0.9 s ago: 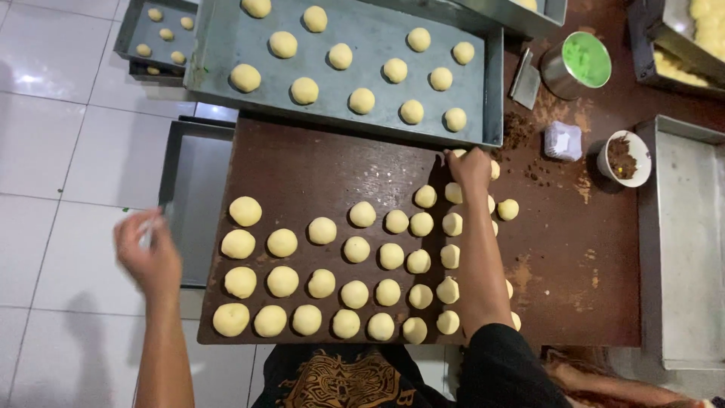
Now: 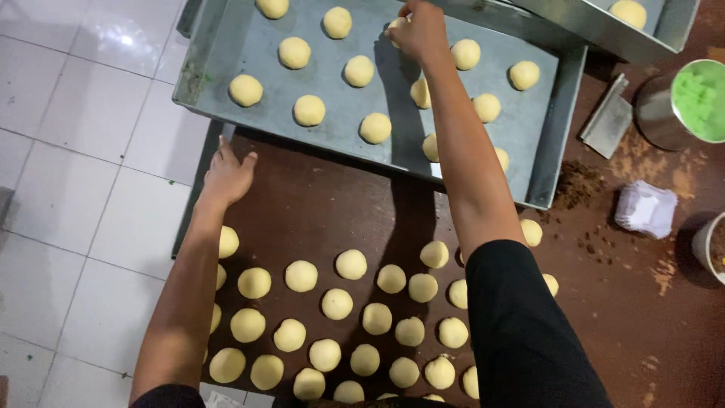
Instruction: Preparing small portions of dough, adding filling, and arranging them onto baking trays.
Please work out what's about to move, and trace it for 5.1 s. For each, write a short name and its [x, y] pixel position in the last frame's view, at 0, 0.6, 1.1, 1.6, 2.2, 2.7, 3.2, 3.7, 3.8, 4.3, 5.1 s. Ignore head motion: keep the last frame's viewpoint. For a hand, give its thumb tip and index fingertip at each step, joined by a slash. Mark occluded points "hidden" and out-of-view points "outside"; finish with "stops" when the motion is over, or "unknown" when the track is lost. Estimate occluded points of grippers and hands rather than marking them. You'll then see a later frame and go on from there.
pale yellow dough ball: [359, 70] [359, 70] [359, 70] [359, 70] [359, 70] [359, 70] [359, 70] [345, 65] [353, 68] [360, 75] [360, 75]
left hand: [252, 153]/[215, 137] [276, 170]/[230, 143] [279, 176]/[230, 144] [274, 181]/[230, 146] [272, 182]/[234, 146] [271, 179]/[233, 143] [278, 176]/[240, 140] [269, 171]/[232, 139] [273, 168]/[235, 138] [287, 173]/[239, 142] [286, 175]/[235, 143]
right hand: [386, 31]/[402, 16] [385, 50]/[385, 22] [339, 24]/[338, 6] [265, 14]/outside [333, 28]/[341, 5] [398, 36]/[407, 18] [288, 121]/[294, 82] [331, 78]/[337, 52] [345, 70]/[356, 36] [364, 64]/[373, 35] [353, 97]/[359, 56]

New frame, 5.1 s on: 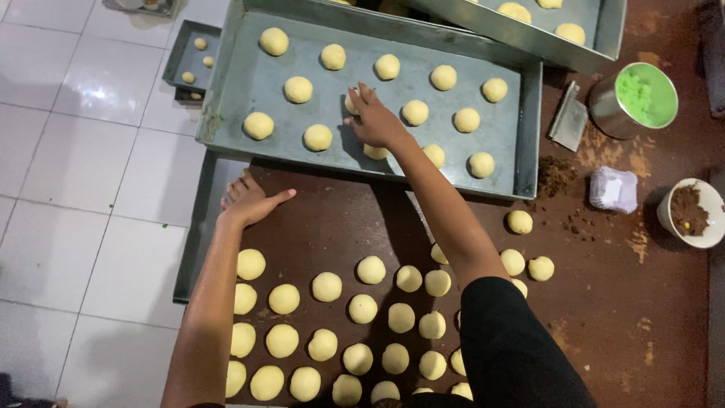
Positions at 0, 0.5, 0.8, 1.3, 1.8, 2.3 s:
right hand: [351, 122]/[355, 88] [440, 130]/[459, 104] [474, 100]/[488, 75] [432, 95]/[442, 69] [440, 127]/[438, 99] [470, 170]/[469, 150]

